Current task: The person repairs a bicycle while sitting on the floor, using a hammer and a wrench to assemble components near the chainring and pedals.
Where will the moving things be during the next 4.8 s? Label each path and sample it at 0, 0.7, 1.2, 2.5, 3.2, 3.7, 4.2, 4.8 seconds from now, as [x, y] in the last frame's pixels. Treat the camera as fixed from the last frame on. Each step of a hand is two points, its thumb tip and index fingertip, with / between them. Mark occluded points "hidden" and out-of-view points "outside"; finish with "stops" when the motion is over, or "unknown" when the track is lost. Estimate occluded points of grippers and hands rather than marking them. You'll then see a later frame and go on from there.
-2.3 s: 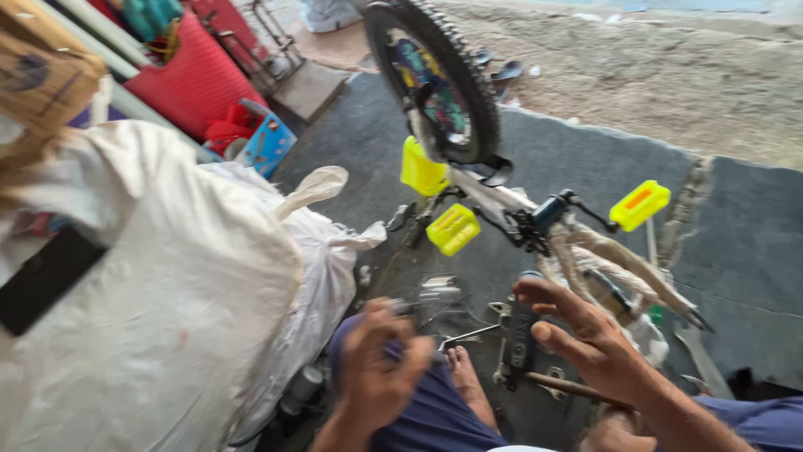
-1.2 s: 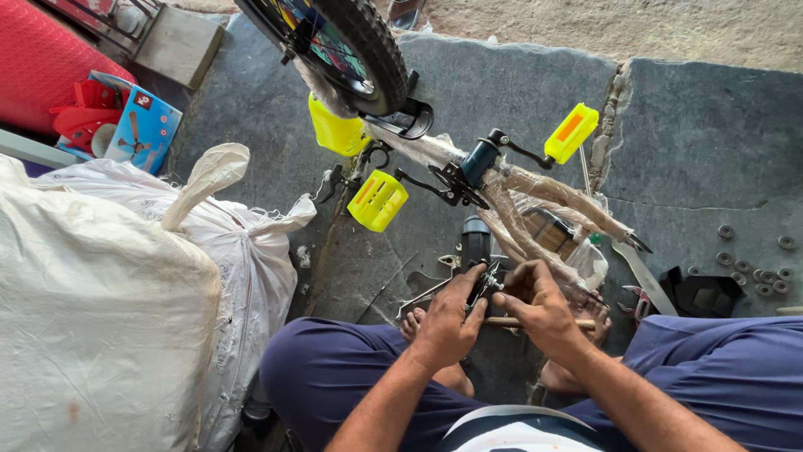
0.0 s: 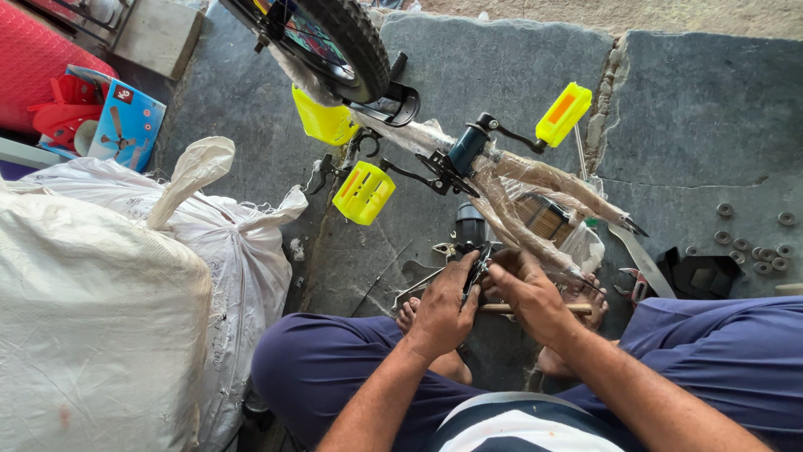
black brake caliper: [478, 270] [464, 299] [513, 326] [772, 198] [678, 227] [560, 251] [511, 229] [516, 228]
black plastic mudguard: [469, 232] [469, 232] [447, 244] [442, 273] [501, 238] [529, 238] [523, 239] [513, 242]
left hand: [477, 288]/[474, 252] [457, 293]/[464, 285] [468, 282]/[425, 255] [373, 297]/[373, 288] [424, 237]/[427, 234] [471, 245]/[471, 233] [491, 236]/[485, 230] [485, 231]/[481, 231]
right hand: [501, 271]/[492, 263] [472, 310]/[472, 296] [521, 345]/[524, 334] [780, 222]/[780, 246] [695, 241]/[707, 253] [579, 270]/[594, 269] [518, 231]/[528, 238] [514, 234]/[521, 236]

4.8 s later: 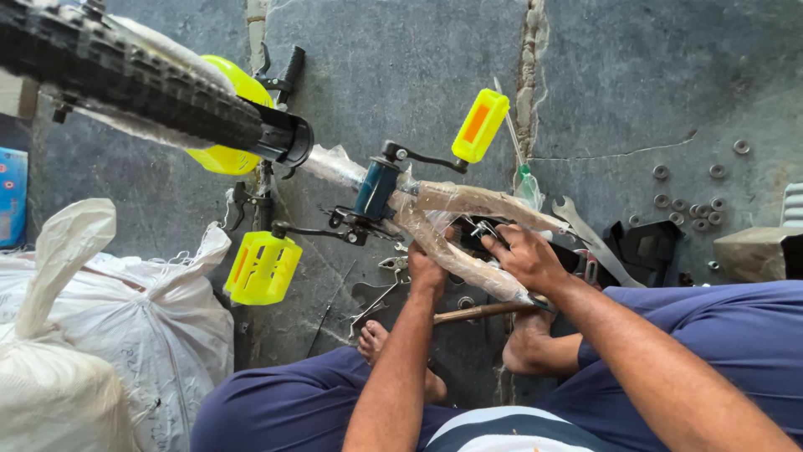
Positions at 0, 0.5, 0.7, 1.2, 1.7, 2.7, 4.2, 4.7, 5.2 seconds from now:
black brake caliper: [483, 231] [473, 238] [467, 237] [475, 236] [477, 237] [491, 242] [480, 247] [468, 239] [466, 237]
black plastic mudguard: [483, 246] [512, 264] [500, 267] [497, 255] [498, 250] [494, 238] [488, 241] [479, 241] [500, 246]
left hand: [451, 234]/[447, 233] [441, 234]/[435, 221] [447, 236]/[448, 226] [461, 236]/[460, 226] [449, 228]/[442, 225] [451, 230]/[435, 216] [449, 228]/[444, 223] [476, 245]/[464, 222] [469, 243]/[458, 221]
right hand: [482, 241]/[490, 237] [475, 240]/[479, 254] [460, 233]/[475, 232] [493, 226]/[486, 231] [500, 238]/[500, 254] [513, 232]/[507, 237] [509, 226]/[504, 233] [504, 224]/[495, 229] [538, 245]/[531, 245]

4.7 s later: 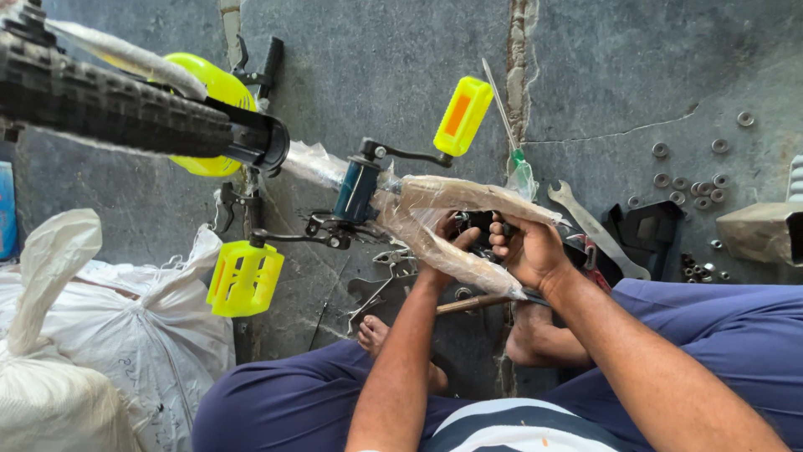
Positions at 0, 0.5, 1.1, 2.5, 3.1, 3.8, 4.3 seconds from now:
black plastic mudguard: [482, 230] [504, 234] [499, 238] [552, 246] [495, 232] [507, 238] [496, 237]
left hand: [479, 234]/[467, 210] [472, 233]/[461, 209] [471, 237]/[461, 212] [473, 239]/[460, 225] [471, 238]/[457, 219] stops
right hand: [508, 212]/[498, 217] [544, 234]/[537, 234] [487, 242]/[481, 234] [474, 227]/[462, 221] [501, 251]/[508, 254] [484, 260]/[486, 261] [509, 230]/[513, 240]

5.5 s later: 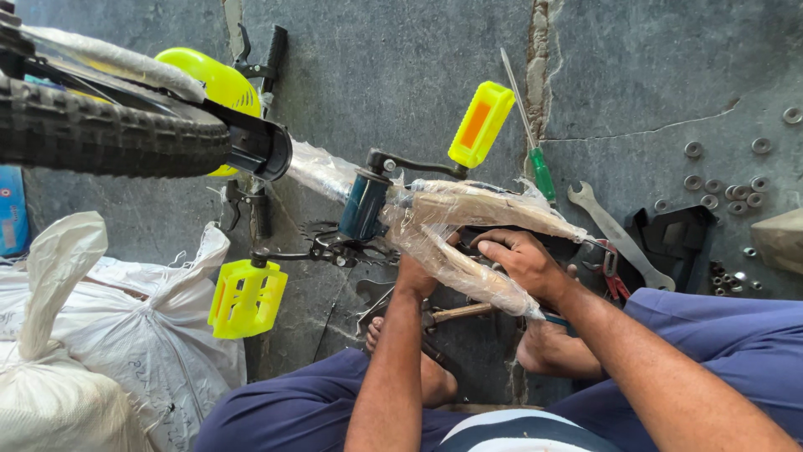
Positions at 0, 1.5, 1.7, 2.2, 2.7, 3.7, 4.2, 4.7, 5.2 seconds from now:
left hand: [455, 240]/[453, 231] [441, 238]/[443, 229] [442, 256]/[441, 237] [429, 231]/[437, 220] [422, 238]/[442, 225] [504, 215]/[510, 221] [483, 218]/[490, 219] [462, 203]/[478, 203] [464, 200]/[473, 201]
right hand: [483, 249]/[474, 245] [465, 255]/[462, 237] [456, 254]/[464, 240] [469, 246]/[468, 232] [473, 250]/[463, 233] [535, 273]/[525, 249] [520, 217]/[515, 206] [500, 211]/[495, 196] [495, 204]/[492, 191]

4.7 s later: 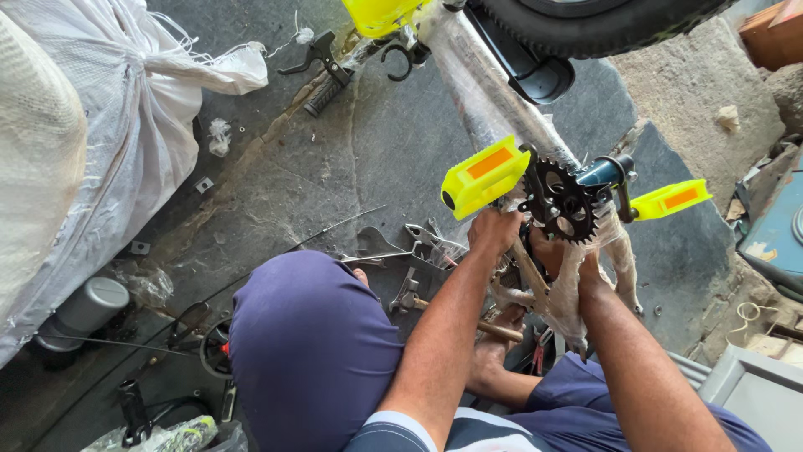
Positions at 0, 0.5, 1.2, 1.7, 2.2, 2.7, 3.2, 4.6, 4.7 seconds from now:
left hand: [522, 214]/[506, 221] [528, 214]/[505, 218] [524, 211]/[510, 217] [524, 215]/[508, 212] [526, 214]/[507, 206] [524, 217]/[508, 209] [525, 214]/[503, 202] stops

